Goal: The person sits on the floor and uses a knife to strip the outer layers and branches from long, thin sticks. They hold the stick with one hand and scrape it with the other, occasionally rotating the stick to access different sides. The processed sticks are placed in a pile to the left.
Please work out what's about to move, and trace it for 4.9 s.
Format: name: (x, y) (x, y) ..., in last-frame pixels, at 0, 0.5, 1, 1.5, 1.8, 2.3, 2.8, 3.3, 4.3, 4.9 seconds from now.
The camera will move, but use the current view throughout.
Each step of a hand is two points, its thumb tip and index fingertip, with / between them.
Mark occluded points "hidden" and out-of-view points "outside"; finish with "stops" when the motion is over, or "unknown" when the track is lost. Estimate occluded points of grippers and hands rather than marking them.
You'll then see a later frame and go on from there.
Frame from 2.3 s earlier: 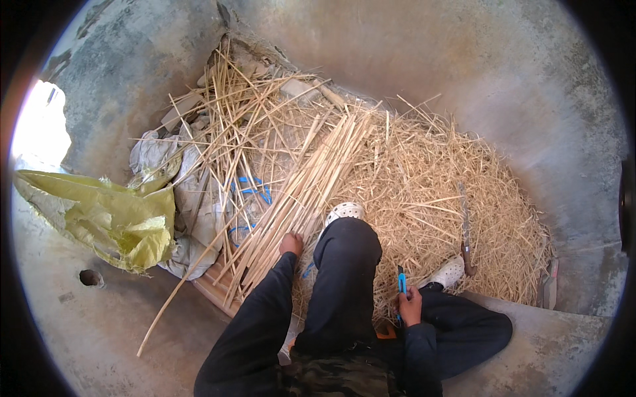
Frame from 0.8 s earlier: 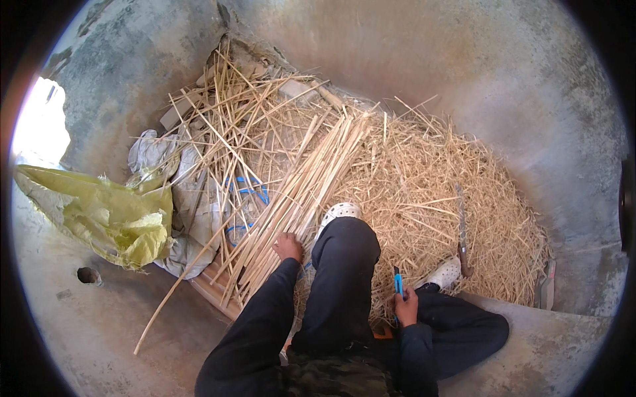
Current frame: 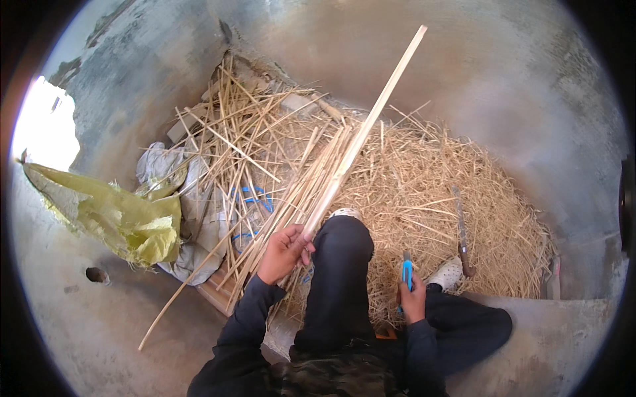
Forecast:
blue utility knife: (406, 277) (492, 212) (498, 221) (470, 249) (465, 251) (448, 261) (460, 244) (503, 212) (469, 240) (458, 244)
long flat bamboo strip: (350, 157) (471, 200) (459, 217) (457, 240) (452, 248) (443, 257) (439, 253) (458, 266) (452, 255) hidden
left hand: (308, 235)/(312, 236) (367, 288)/(373, 279) (447, 246)/(451, 238) (448, 264)/(447, 257) (440, 272)/(442, 261) (424, 287)/(432, 270) (422, 285)/(430, 267) (417, 319)/(426, 300) (439, 288)/(442, 272) unknown
right hand: (400, 282)/(401, 282) (475, 204)/(471, 209) (491, 218)/(484, 222) (459, 252)/(474, 253) (461, 251)/(473, 257) (447, 258)/(460, 260) (446, 253)/(460, 256) (494, 208)/(498, 228) (456, 250)/(470, 253) (461, 241)/(469, 245)

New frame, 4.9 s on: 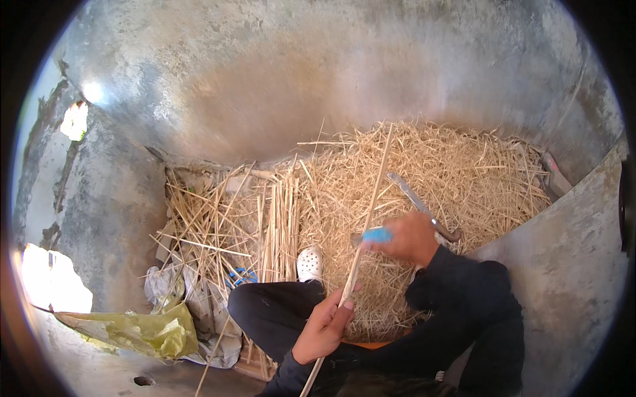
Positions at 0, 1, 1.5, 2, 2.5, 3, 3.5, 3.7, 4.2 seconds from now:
blue utility knife: (379, 235) (370, 252) (375, 235) (396, 193) (467, 137) (385, 221) (376, 243) (409, 177) (440, 145)
long flat bamboo strip: hidden (350, 248) (350, 250) (362, 253) (405, 256) (355, 245) (353, 250) (364, 258) (383, 260)
right hand: (370, 233)/(399, 226) (360, 254)/(390, 242) (359, 252)/(391, 234) (378, 204)/(401, 198) (453, 127)/(464, 153) (367, 244)/(397, 234) (363, 238)/(392, 230) (387, 192)/(414, 196) (429, 139)/(449, 161)

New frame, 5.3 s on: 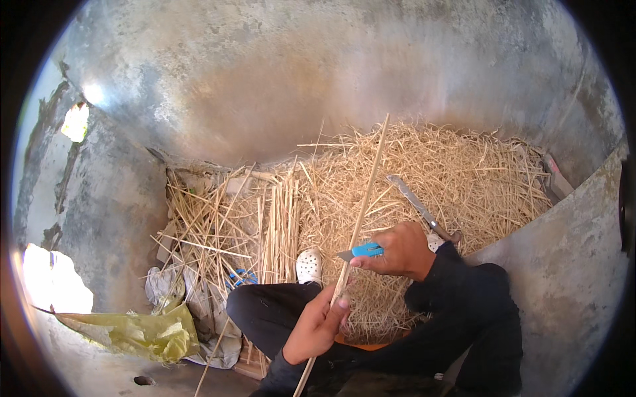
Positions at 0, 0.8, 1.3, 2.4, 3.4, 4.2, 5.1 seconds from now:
blue utility knife: (370, 250) (401, 187) (428, 158) (379, 231) (386, 219) (475, 135) (418, 174)
long flat bamboo strip: (349, 254) (355, 261) (371, 260) (349, 253) (354, 244) (420, 258) (370, 250)
left hand: (350, 299)/(354, 280) (343, 311)/(342, 285) (354, 328)/(353, 302) (343, 281)/(359, 285) (341, 281)/(357, 289) (370, 334)/(381, 342) (349, 291)/(365, 305)
right hand: (362, 248)/(391, 238) (381, 205)/(406, 209) (420, 150)/(442, 172) (364, 246)/(396, 226) (370, 232)/(400, 220) (457, 126)/(464, 145) (391, 192)/(403, 190)

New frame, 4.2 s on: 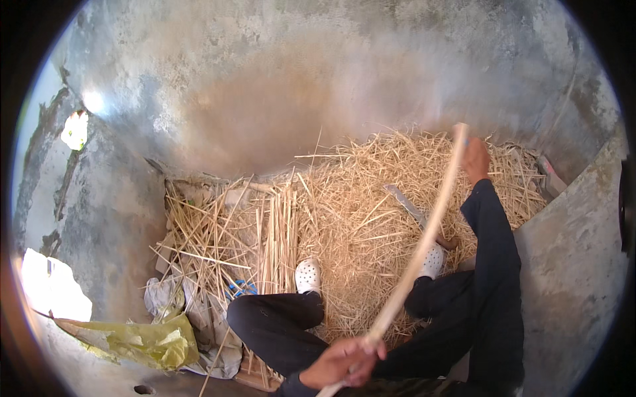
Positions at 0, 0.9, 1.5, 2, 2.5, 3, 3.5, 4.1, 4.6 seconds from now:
blue utility knife: (467, 142) (411, 183) (389, 209) (440, 147) (379, 240) (395, 204) (391, 200) (459, 160) (378, 244)
long flat bamboo strip: (415, 263) (366, 257) (354, 252) (388, 254) (355, 240) (359, 251) (353, 248) (363, 249) (352, 244)
left hand: (369, 339)/(380, 347) (347, 297)/(363, 310) (337, 295)/(347, 308) (365, 313)/(372, 330) (344, 284)/(357, 299) (350, 297)/(361, 311) (349, 294)/(359, 307) (348, 308)/(360, 319) (342, 292)/(355, 305)
right hand: (449, 135)/(456, 152) (386, 201)/(397, 199) (369, 232)/(397, 221) (438, 144)/(453, 159) (370, 232)/(394, 226) (385, 209)/(412, 213) (378, 208)/(405, 201) (440, 153)/(456, 178) (367, 244)/(394, 231)

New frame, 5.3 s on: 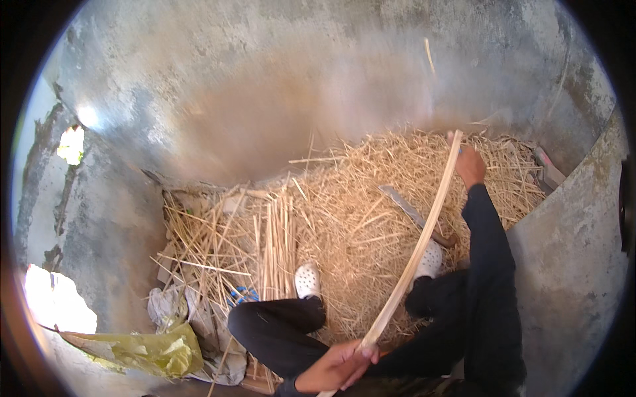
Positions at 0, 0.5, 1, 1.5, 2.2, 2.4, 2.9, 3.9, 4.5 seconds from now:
blue utility knife: (461, 149) (373, 242) (376, 233) (395, 187) (446, 164) (370, 251) (386, 205) (440, 155) (379, 225)
long flat bamboo strip: (411, 265) (345, 250) (353, 253) (359, 258) (373, 267) (348, 253) (351, 260) (384, 273) (350, 261)
left hand: (363, 340)/(371, 350) (339, 295)/(347, 277) (347, 307)/(346, 281) (346, 316)/(345, 292) (352, 321)/(365, 309) (330, 300)/(345, 281) (341, 312)/(343, 286) (358, 339)/(362, 313) (336, 307)/(346, 285)
right hand: (443, 144)/(456, 163) (363, 245)/(388, 234) (365, 240)/(394, 232) (375, 208)/(398, 208) (430, 157)/(445, 181) (363, 244)/(394, 236) (368, 227)/(388, 223) (422, 150)/(443, 173) (365, 236)/(393, 229)

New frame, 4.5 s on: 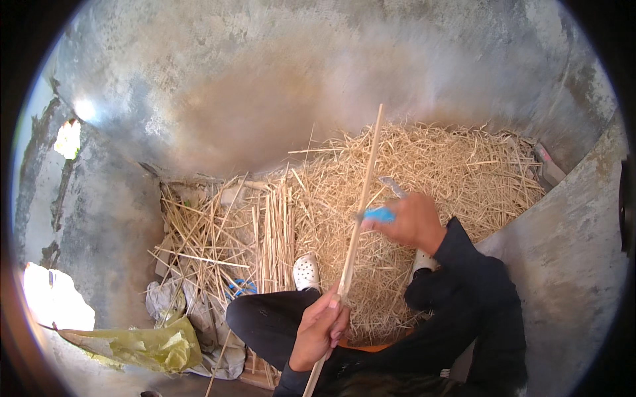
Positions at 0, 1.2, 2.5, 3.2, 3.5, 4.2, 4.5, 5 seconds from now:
blue utility knife: (381, 214) (422, 172) (385, 195) (368, 236) (367, 236) (426, 143) (407, 186) (373, 226)
long flat bamboo strip: (352, 251) (344, 256) (354, 253) (345, 251) (349, 252) (374, 256) (341, 248) (350, 248)
left hand: (338, 299)/(347, 276) (332, 301)/(347, 284) (339, 301)/(355, 283) (326, 305)/(339, 283) (335, 307)/(341, 285) (349, 325)/(356, 300) (324, 301)/(339, 282) (334, 304)/(342, 280)
right hand: (367, 226)/(394, 219) (408, 172)/(423, 185) (370, 201)/(396, 195) (357, 244)/(386, 233) (356, 250)/(390, 238) (412, 144)/(435, 161) (395, 187)/(413, 196) (362, 232)/(390, 225)

